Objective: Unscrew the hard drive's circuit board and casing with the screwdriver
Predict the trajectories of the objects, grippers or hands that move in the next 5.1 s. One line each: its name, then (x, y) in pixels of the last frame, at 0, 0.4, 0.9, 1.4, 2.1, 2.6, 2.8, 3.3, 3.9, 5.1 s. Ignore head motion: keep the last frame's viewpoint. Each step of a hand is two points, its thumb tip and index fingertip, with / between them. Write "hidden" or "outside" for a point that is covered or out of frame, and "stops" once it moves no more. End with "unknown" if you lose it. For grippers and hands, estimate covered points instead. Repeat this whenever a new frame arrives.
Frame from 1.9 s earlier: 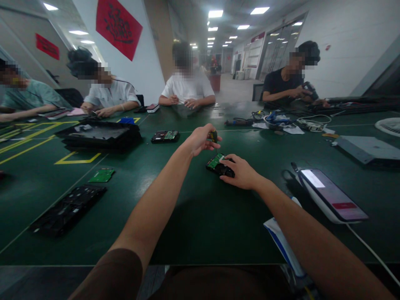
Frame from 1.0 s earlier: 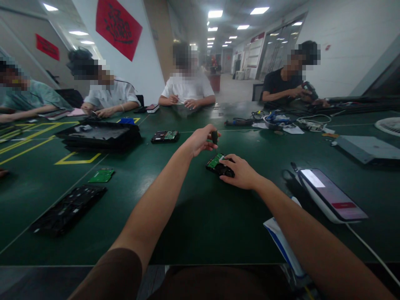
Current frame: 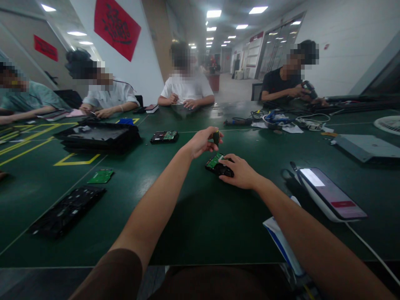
left hand: (218, 128)/(222, 136) (217, 127)/(220, 135) (218, 127)/(218, 135) (214, 127)/(216, 134) (214, 125)/(216, 127) (214, 130)/(215, 126) (218, 132)/(213, 126) (216, 131)/(214, 125) (223, 135)/(221, 126) (217, 128)/(219, 131)

